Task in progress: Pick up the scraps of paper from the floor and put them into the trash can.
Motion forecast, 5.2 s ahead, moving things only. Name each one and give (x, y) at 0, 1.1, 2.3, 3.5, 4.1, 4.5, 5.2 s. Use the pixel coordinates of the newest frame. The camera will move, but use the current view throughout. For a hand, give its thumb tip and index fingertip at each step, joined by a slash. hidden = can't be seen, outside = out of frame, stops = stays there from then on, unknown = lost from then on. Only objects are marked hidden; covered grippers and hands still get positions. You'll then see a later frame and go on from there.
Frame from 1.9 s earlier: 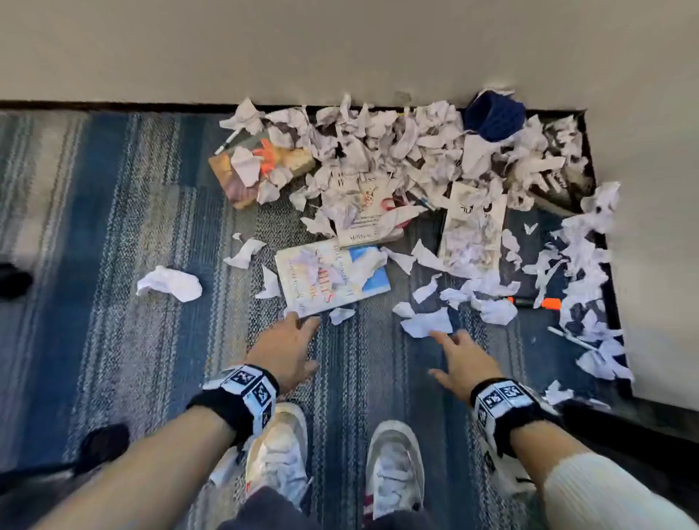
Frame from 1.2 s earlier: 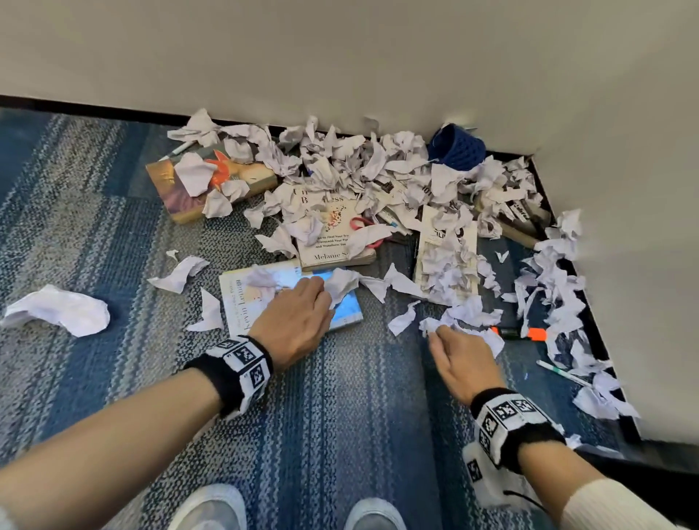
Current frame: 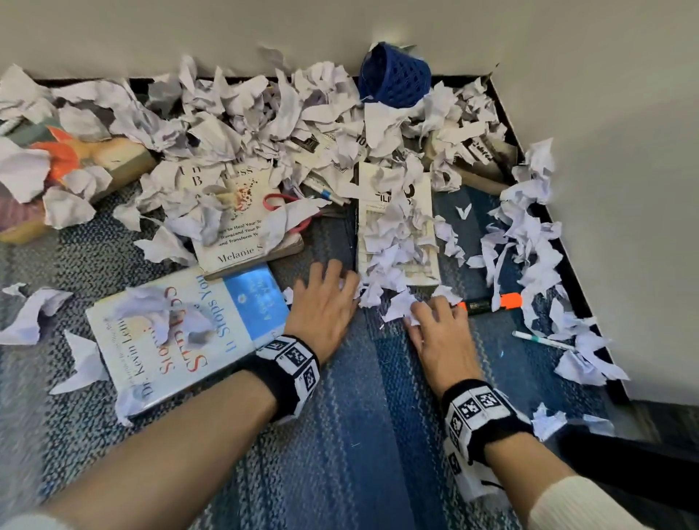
handful of white paper scraps: (328, 290) (170, 324) hidden hidden hidden hidden hidden
handful of white paper scraps: (426, 303) (353, 239) outside hidden hidden hidden hidden
handful of white paper scraps: hidden hidden hidden (502, 442) (479, 378) (498, 374) (574, 395)
handful of white paper scraps: hidden hidden hidden outside (491, 454) hidden hidden
left hand: (352, 305)/(343, 284) (211, 330)/(191, 335) unknown
right hand: (410, 323)/(416, 315) (355, 255)/(363, 240) outside (584, 495)/(591, 463) (491, 449)/(491, 439) (549, 422)/(552, 408) (550, 472)/(552, 455)

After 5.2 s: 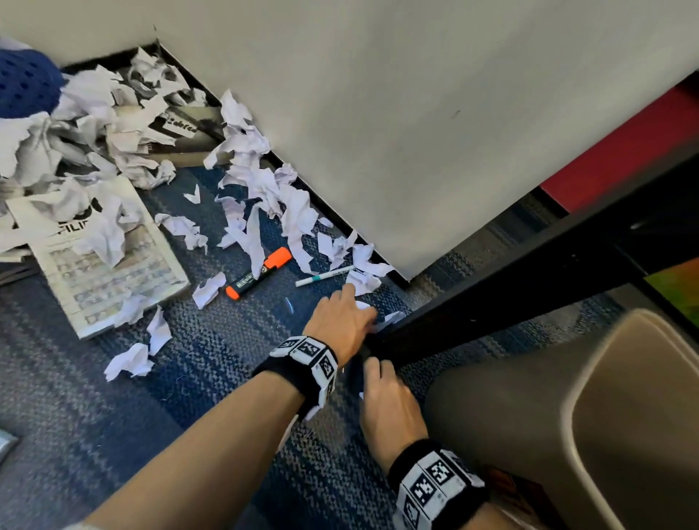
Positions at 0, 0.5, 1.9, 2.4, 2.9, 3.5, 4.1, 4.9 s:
handful of white paper scraps: (362, 307) (239, 253) (207, 221) (190, 206) (177, 234) (202, 255) (153, 338) (449, 428)
handful of white paper scraps: hidden hidden (285, 207) (298, 225) (238, 236) (207, 309) (206, 310) outside
left hand: (367, 319)/(364, 315) (257, 271)/(252, 274) (224, 247)/(226, 239) (202, 256)/(215, 205) (213, 231)/(187, 259) (178, 241)/(181, 227) (175, 370)/(150, 316) (422, 458)/(415, 395)
right hand: (365, 386)/(363, 369) (341, 282)/(338, 244) (287, 216)/(293, 194) (300, 235)/(299, 228) (228, 246)/(246, 224) (201, 320)/(208, 309) (206, 316)/(212, 304) (524, 443)/(565, 435)

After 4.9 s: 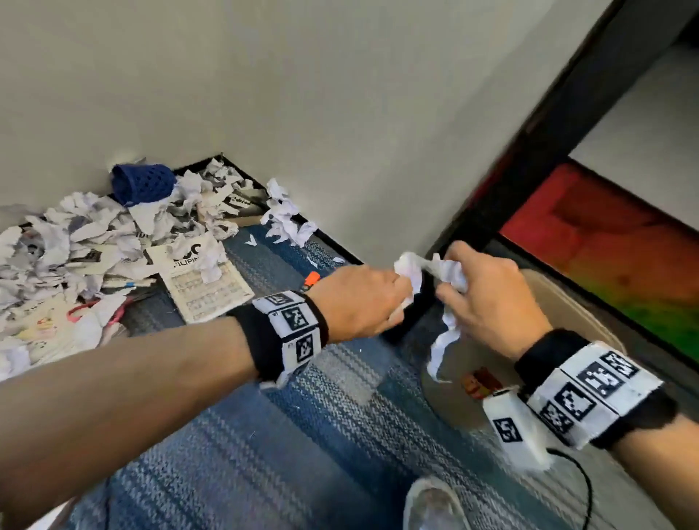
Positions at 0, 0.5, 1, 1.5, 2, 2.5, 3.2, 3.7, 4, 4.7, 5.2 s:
handful of white paper scraps: (407, 275) (567, 311) (534, 364) hidden hidden hidden hidden hidden hidden hidden hidden
handful of white paper scraps: (449, 286) (574, 316) (556, 381) hidden hidden hidden hidden hidden hidden hidden hidden
left hand: (403, 307)/(398, 289) (562, 320)/(542, 315) (535, 297)/(534, 296) (144, 327)/(142, 335) outside outside outside outside outside outside outside
right hand: (437, 283)/(449, 275) (555, 316)/(567, 314) (544, 298)/(539, 294) (275, 298)/(289, 286) (56, 392)/(71, 371) outside outside outside outside outside outside

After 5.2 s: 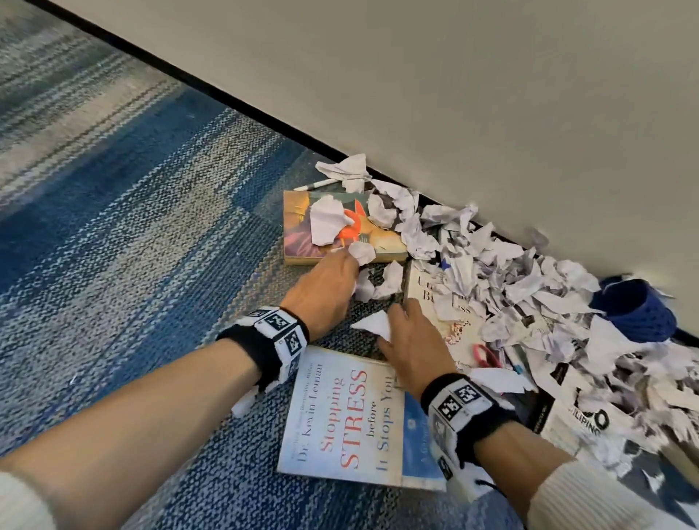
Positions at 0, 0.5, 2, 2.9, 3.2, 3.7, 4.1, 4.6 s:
crumpled white paper scraps: (355, 257) (389, 274) (549, 383) hidden hidden hidden hidden hidden
handful of white paper scraps: (377, 323) (439, 280) (662, 491) hidden hidden hidden hidden hidden
left hand: (343, 282)/(354, 271) (377, 293)/(390, 283) (543, 388)/(529, 375) unknown
right hand: (376, 340)/(388, 317) (427, 291)/(441, 270) (607, 481)/(641, 500) unknown

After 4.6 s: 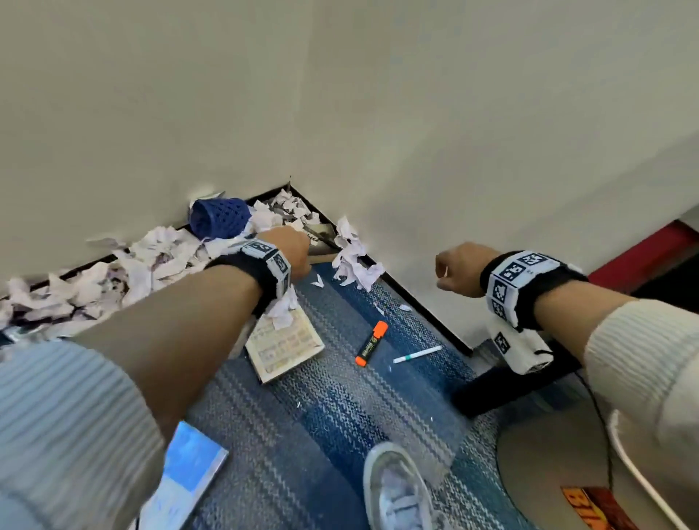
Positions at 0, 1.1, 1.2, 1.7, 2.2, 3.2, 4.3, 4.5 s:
handful of white paper scraps: (282, 309) (313, 308) (317, 305) (328, 292) (344, 246) (311, 264) (271, 269) (265, 300)
handful of white paper scraps: hidden (380, 308) (376, 304) (357, 268) (356, 266) (354, 261) (361, 305) (343, 295)
left hand: (304, 262)/(293, 261) (300, 313)/(297, 301) (316, 305)/(300, 308) (316, 298)/(318, 289) (342, 269)/(357, 233) (308, 254)/(316, 250) (309, 281)/(279, 267) (287, 307)/(237, 287)
right hand: (437, 281)/(440, 275) (384, 307)/(387, 301) (373, 304)/(384, 303) (361, 274)/(365, 271) (345, 284)/(344, 280) (360, 265)/(350, 250) (359, 299)/(365, 294) (343, 288)/(346, 286)

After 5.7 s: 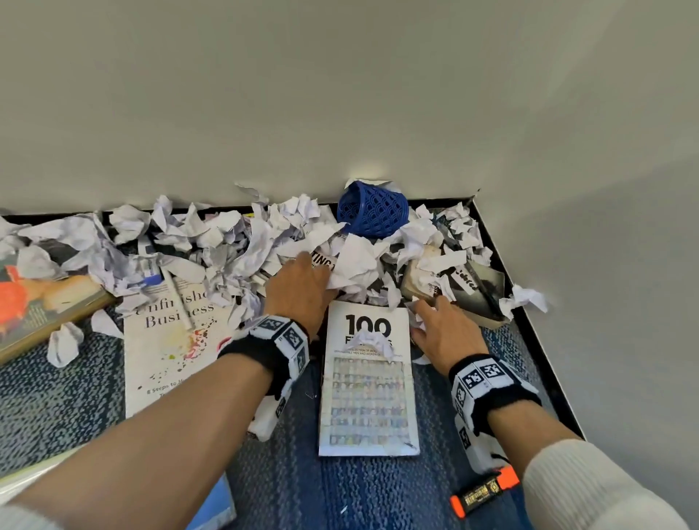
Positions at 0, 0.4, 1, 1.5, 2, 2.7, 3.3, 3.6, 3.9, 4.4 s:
handful of white paper scraps: hidden (403, 377) (350, 258) (337, 267) (333, 258) (454, 358) hidden hidden hidden hidden
handful of white paper scraps: (418, 322) (438, 336) (392, 289) (395, 281) (367, 289) (498, 399) hidden hidden hidden hidden
left hand: (337, 284)/(318, 277) (375, 378)/(385, 351) (365, 274)/(352, 226) (343, 267)/(321, 271) (322, 259)/(332, 234) (443, 336)/(438, 331) unknown
right hand: (411, 325)/(412, 306) (431, 349)/(441, 329) (371, 291)/(390, 268) (384, 280)/(393, 284) (354, 291)/(363, 276) (492, 404)/(480, 396) unknown

